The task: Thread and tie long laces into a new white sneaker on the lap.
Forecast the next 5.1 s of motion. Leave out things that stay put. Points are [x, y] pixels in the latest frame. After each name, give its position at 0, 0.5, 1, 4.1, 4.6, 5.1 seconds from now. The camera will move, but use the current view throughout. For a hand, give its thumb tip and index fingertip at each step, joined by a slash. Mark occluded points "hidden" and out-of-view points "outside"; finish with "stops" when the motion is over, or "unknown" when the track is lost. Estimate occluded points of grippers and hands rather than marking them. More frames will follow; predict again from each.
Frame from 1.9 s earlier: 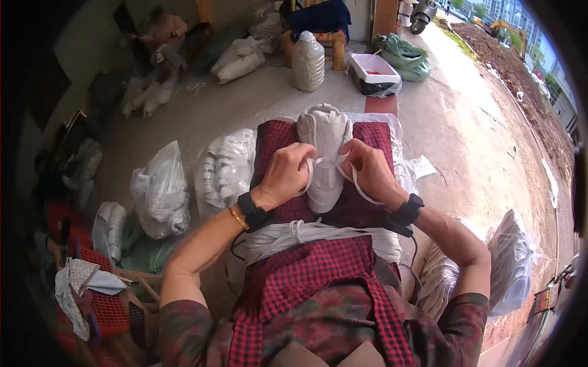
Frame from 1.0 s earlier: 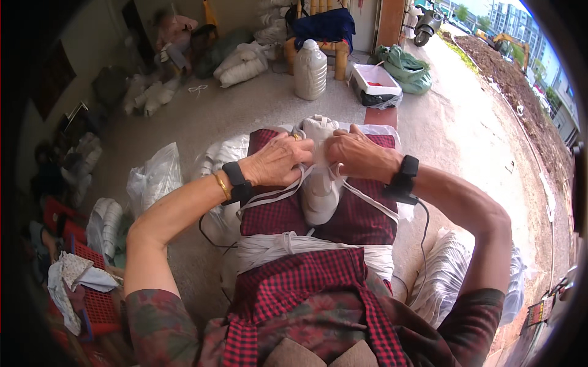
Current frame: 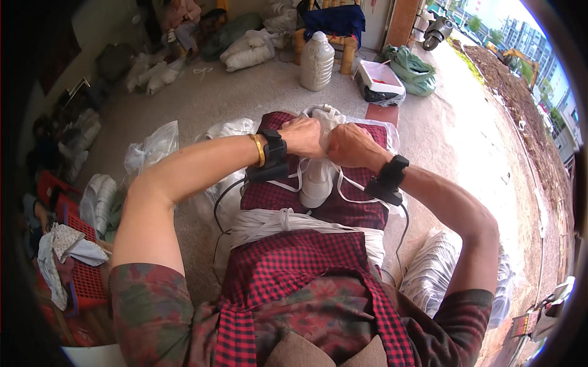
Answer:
left hand: [313, 151]/[302, 146] [322, 109]/[328, 114] [330, 82]/[342, 84] unknown
right hand: [334, 152]/[342, 151] [360, 93]/[357, 104] [356, 101]/[350, 104] [315, 99]/[307, 108] [328, 110]/[324, 108] [323, 104]/[325, 112]

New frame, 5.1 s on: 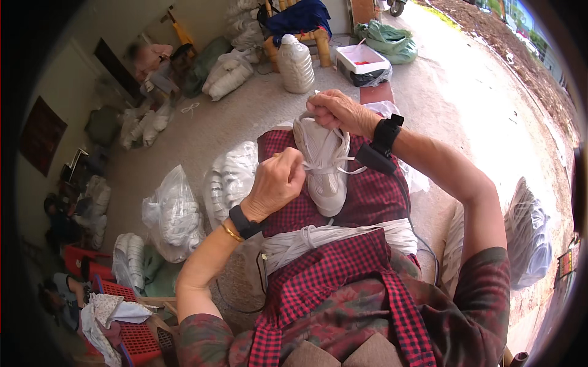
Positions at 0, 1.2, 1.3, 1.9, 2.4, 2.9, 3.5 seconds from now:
white shoelace: [325, 166] [323, 166] [322, 166] [331, 163] [320, 128] [329, 132] [330, 157]
left hand: [299, 166]/[298, 161] [301, 164]/[294, 167] [300, 164]/[294, 169] [325, 187]/[324, 176] [309, 166]/[311, 163] [305, 153]/[324, 150] [210, 149]/[210, 153]
right hand: [312, 108]/[316, 116] [301, 120]/[301, 122] [305, 122]/[302, 123] [295, 107]/[291, 105] [279, 6]/[292, 25] outside/[309, 29] [492, 72]/[486, 74]

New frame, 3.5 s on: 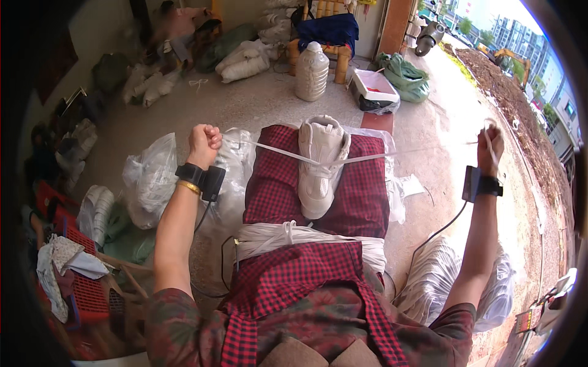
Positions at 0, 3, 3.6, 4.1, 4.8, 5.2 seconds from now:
left hand: [209, 126]/[208, 130] [296, 157]/[299, 154] [300, 165]/[298, 163] [299, 162]/[295, 160] [298, 153]/[307, 149] [295, 159]/[299, 160]
right hand: [492, 129]/[486, 129] [341, 169]/[341, 167] [336, 172]/[342, 169] [337, 171]/[340, 169] [336, 170]/[330, 157] [341, 169]/[340, 168]

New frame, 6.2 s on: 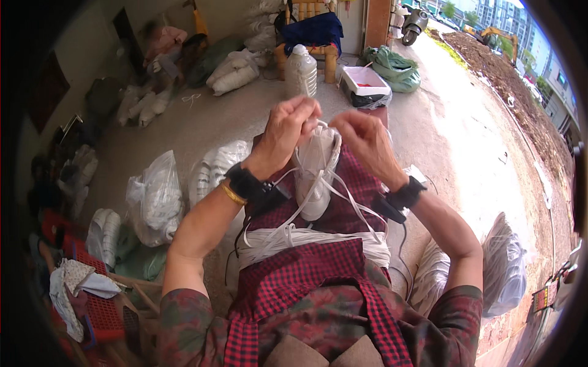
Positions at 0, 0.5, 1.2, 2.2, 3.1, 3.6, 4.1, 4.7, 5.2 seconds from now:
white shoelace: [321, 174] [315, 167] [317, 170] [314, 167] [319, 165] [313, 164] stops
left hand: [320, 103]/[323, 120] [146, 112]/[149, 109] [303, 182]/[299, 176] [278, 164]/[282, 155] [293, 155]/[287, 156] [237, 153]/[236, 144] [297, 163]/[295, 160] [296, 160]/[290, 161] [297, 159]/[290, 161]
right hand: [336, 124]/[331, 126] [470, 116]/[463, 111] [336, 165]/[339, 163] [354, 188]/[349, 182] [360, 163]/[358, 158] [351, 165]/[350, 155] [335, 169]/[327, 161] [322, 174]/[321, 167] [329, 171]/[327, 165]

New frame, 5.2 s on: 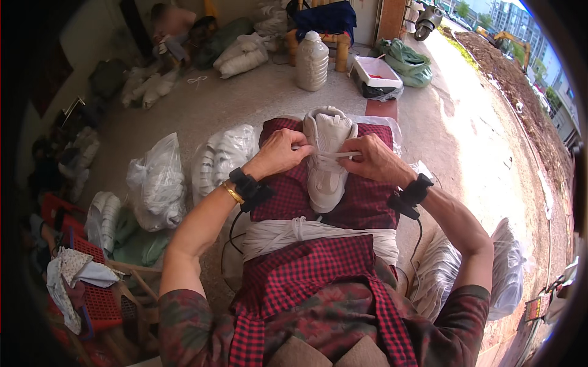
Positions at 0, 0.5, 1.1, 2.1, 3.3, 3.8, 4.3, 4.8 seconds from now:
white shoelace: [325, 157] [328, 155] [329, 155] [327, 155] [324, 161] [325, 168] [326, 165] [339, 163]
left hand: [311, 148]/[304, 149] [294, 142]/[285, 145] [269, 138]/[263, 135] unknown
right hand: [345, 163]/[343, 156] [357, 159]/[349, 149] [390, 144]/[388, 141] unknown

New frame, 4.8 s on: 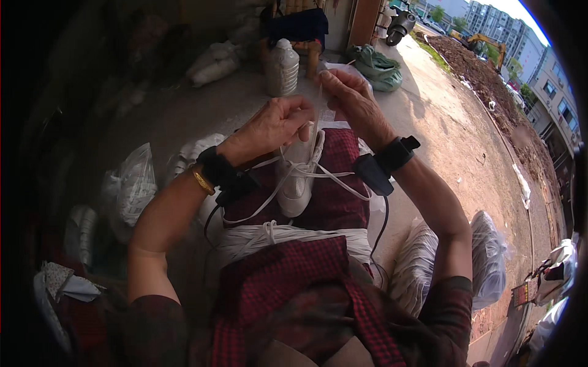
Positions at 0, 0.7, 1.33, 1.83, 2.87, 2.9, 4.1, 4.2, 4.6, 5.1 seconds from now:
white shoelace: [301, 169] [295, 169] [292, 156] [293, 160] [289, 159] [289, 158] [293, 154] [292, 154] [293, 156] [297, 158]
left hand: [315, 117]/[315, 124] [263, 84]/[272, 89] [99, 114]/[102, 106] [203, 133]/[201, 126] [276, 157]/[280, 142] [275, 157]/[280, 143] [265, 151]/[261, 149] [263, 147]/[258, 146] [258, 159]/[254, 149] [92, 140]/[97, 129]
right hand: [325, 78]/[313, 89] [321, 127]/[313, 137] [478, 118]/[472, 110] [358, 148]/[357, 142] [309, 171]/[312, 164] [309, 170]/[310, 162] [328, 152]/[326, 146] [329, 153]/[327, 148] [344, 154]/[341, 148] [501, 137]/[498, 127]

